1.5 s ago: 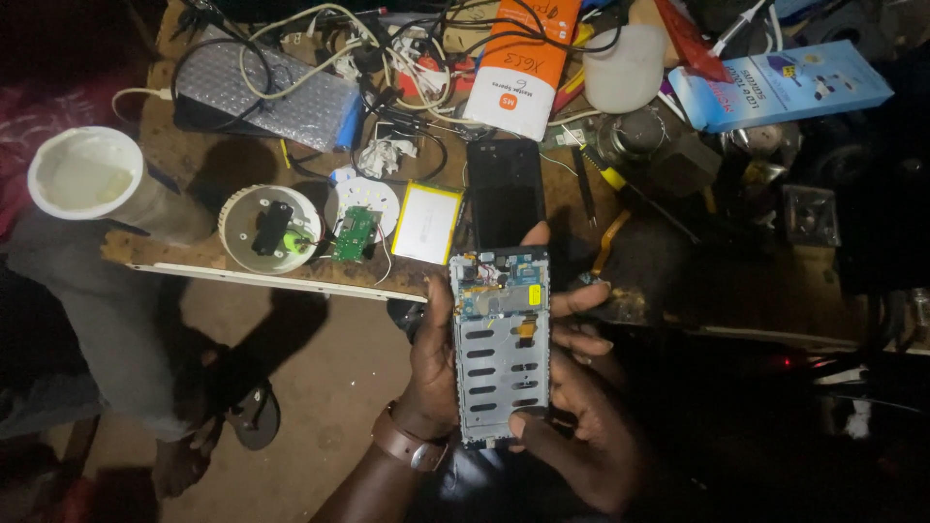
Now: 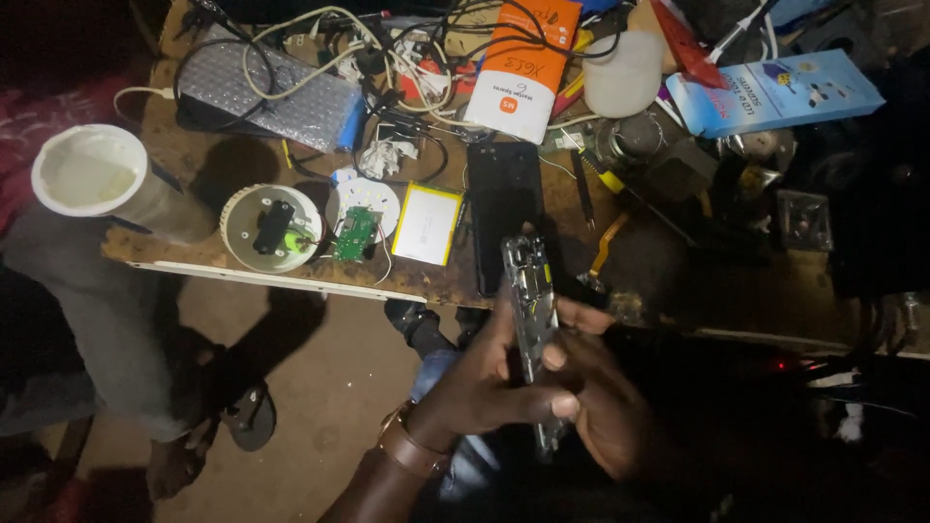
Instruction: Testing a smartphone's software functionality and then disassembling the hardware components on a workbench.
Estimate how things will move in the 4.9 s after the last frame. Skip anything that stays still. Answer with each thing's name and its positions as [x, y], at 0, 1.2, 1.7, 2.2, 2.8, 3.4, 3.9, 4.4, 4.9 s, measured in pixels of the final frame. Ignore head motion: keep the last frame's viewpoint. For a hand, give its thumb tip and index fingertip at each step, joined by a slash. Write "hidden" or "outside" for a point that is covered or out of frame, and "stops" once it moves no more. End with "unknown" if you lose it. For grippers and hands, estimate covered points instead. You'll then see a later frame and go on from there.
opened smartphone chassis: [536, 346] [496, 316] [504, 317] [513, 324] [510, 329] stops
small metal pry blade: hidden hidden hidden [595, 286] [518, 343] [510, 355] stops
left hand: [572, 398]/[555, 265] [508, 347]/[542, 295] [527, 349]/[563, 307] [540, 346]/[563, 288] [480, 298]/[545, 328] [483, 308]/[527, 288] [484, 306]/[535, 282] [485, 297]/[553, 319] [488, 298]/[562, 311]
right hand: [548, 356]/[519, 347] [640, 247]/[645, 249] [630, 251]/[644, 247] [619, 285]/[603, 290] [527, 356]/[510, 339] [515, 363]/[509, 361] [515, 363]/[508, 362] [513, 367]/[508, 367] [514, 366]/[511, 372]

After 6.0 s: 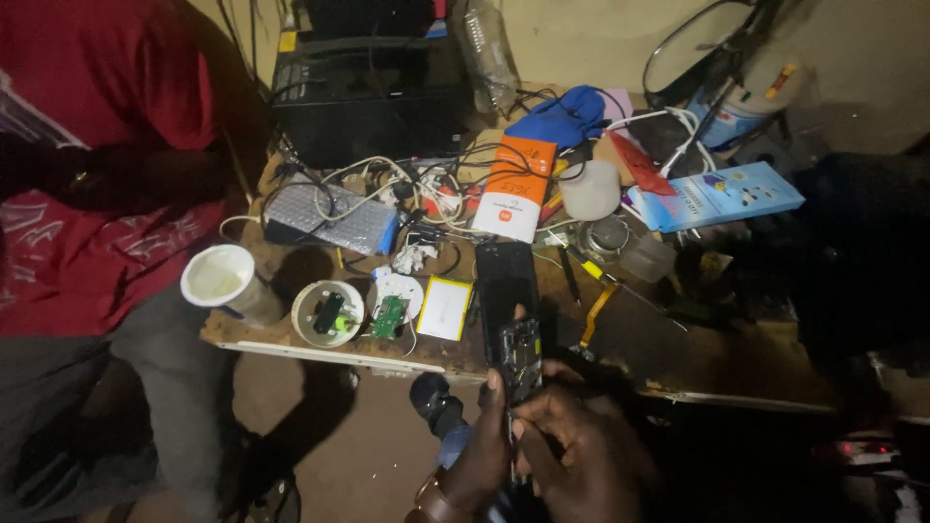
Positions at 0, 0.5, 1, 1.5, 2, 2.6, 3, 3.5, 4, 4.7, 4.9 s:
opened smartphone chassis: [517, 404] [521, 407] [524, 405] [521, 404] [521, 406] [528, 411] stops
small metal pry blade: [513, 417] [517, 420] [522, 421] [517, 415] [514, 415] [515, 417] [512, 421] [510, 420] [522, 410] [530, 404] [529, 404]
left hand: [493, 374]/[553, 374] [496, 378]/[550, 359] [502, 381]/[549, 360] [495, 373]/[559, 384] [495, 372]/[566, 406] [494, 373]/[550, 364] [495, 370]/[548, 371] [517, 418]/[497, 365] [515, 388]/[534, 408] [510, 367]/[574, 408] [510, 367]/[572, 410]
right hand: [517, 423]/[511, 428] [521, 426]/[515, 434] [527, 423]/[516, 432] [519, 419]/[521, 435] [514, 417]/[522, 432] [518, 424]/[520, 427] [515, 426]/[517, 432] [514, 427]/[515, 430] [534, 409]/[523, 417] [545, 403]/[532, 412] [544, 403]/[529, 410]

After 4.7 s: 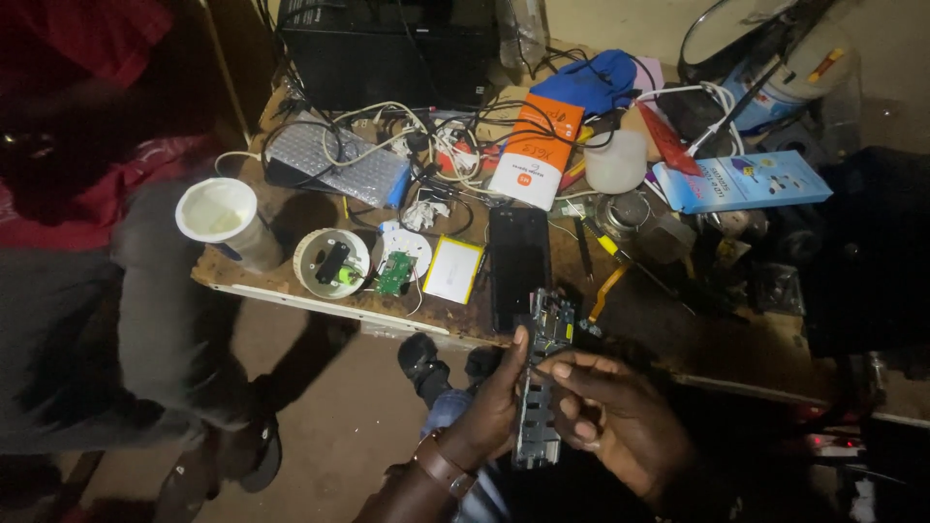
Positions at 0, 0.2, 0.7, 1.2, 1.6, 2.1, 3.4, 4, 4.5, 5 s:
left hand: [522, 332]/[584, 378] [521, 332]/[581, 380] [517, 329]/[532, 273] [517, 332]/[527, 279] [521, 336]/[534, 276] [513, 342]/[522, 294] [513, 366]/[529, 331] [511, 344]/[558, 334] [512, 343]/[561, 331] [524, 337]/[543, 291]
right hand: [556, 370]/[540, 379] [555, 370]/[536, 376] [543, 384]/[531, 390] [542, 386]/[536, 388] [538, 385]/[536, 397] [540, 385]/[535, 400] [539, 387]/[536, 399] stops

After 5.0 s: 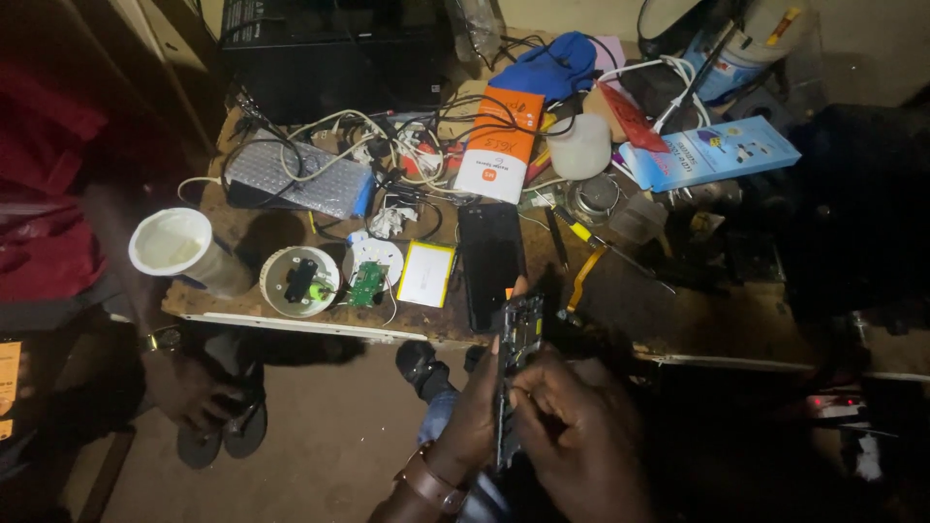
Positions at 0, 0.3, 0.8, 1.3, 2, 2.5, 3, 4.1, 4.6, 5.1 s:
opened smartphone chassis: [513, 384] [515, 385] [518, 389] [526, 398] [533, 406] [529, 403] [528, 399] [536, 409] stops
small metal pry blade: [507, 386] [509, 388] [507, 387] [516, 380] [524, 375] [526, 375] [531, 378] [552, 392] [548, 394] hidden
left hand: [497, 340]/[517, 288] [519, 392]/[504, 332] [501, 366]/[524, 333] [491, 352]/[550, 394] [506, 364]/[552, 356] [514, 361]/[573, 371] [516, 355]/[554, 303] [543, 371]/[578, 324] [535, 376]/[576, 366] [517, 397]/[567, 338]
right hand: [515, 396]/[514, 404] [514, 396]/[515, 404] [512, 399]/[510, 401] [520, 388]/[517, 397] [529, 383]/[524, 395] [530, 384]/[523, 395] [532, 388]/[527, 399] [545, 402]/[547, 415] [553, 401]/[548, 415] [541, 427]/[538, 425]

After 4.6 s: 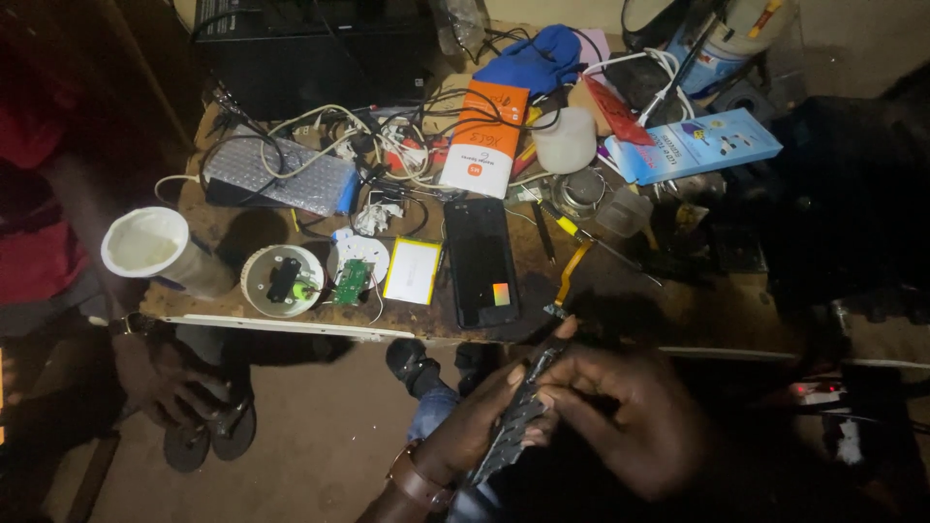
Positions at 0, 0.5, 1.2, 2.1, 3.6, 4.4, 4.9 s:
opened smartphone chassis: [523, 407] [520, 405] [515, 405] stops
small metal pry blade: [536, 388] hidden hidden [525, 386] [528, 390] [509, 389] [499, 384]
left hand: [523, 370]/[564, 359] [504, 392]/[554, 332] [487, 405]/[544, 308] [506, 369]/[552, 313] [515, 368]/[568, 323] [482, 345]/[539, 342] [491, 342]/[550, 341]
right hand: [541, 395]/[537, 409] [529, 421]/[526, 419] [516, 437]/[513, 429] [532, 396]/[516, 400] [533, 397]/[521, 418] [516, 395]/[517, 405] [502, 391]/[504, 408]

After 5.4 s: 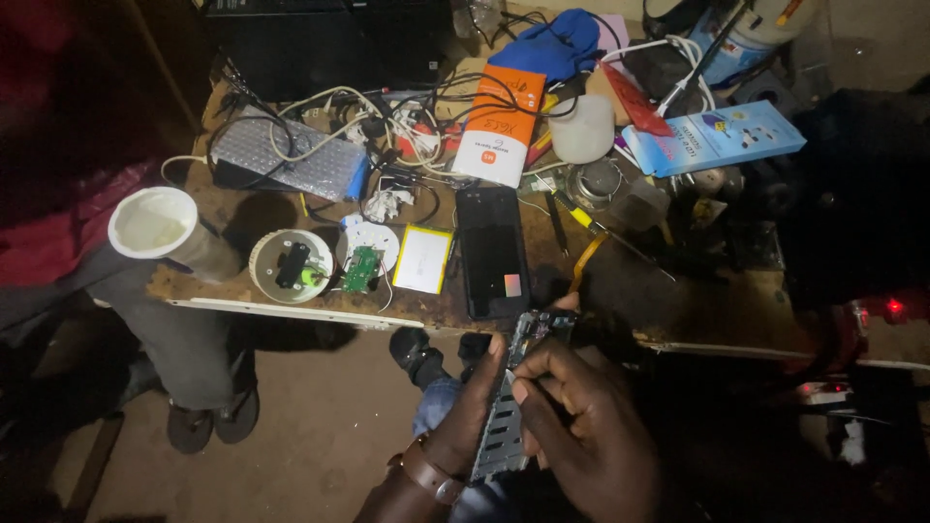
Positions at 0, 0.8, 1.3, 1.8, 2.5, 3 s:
opened smartphone chassis: [520, 395] [519, 395] [517, 395] [515, 395] [524, 425] outside
left hand: [503, 336]/[560, 326] [509, 339]/[571, 354] [509, 337]/[545, 289] [516, 339]/[546, 284] [520, 361]/[541, 315] outside
right hand: [518, 385]/[514, 396] [523, 389]/[521, 399] [518, 393]/[516, 409] [520, 394]/[518, 404] [538, 418]/[535, 428] outside

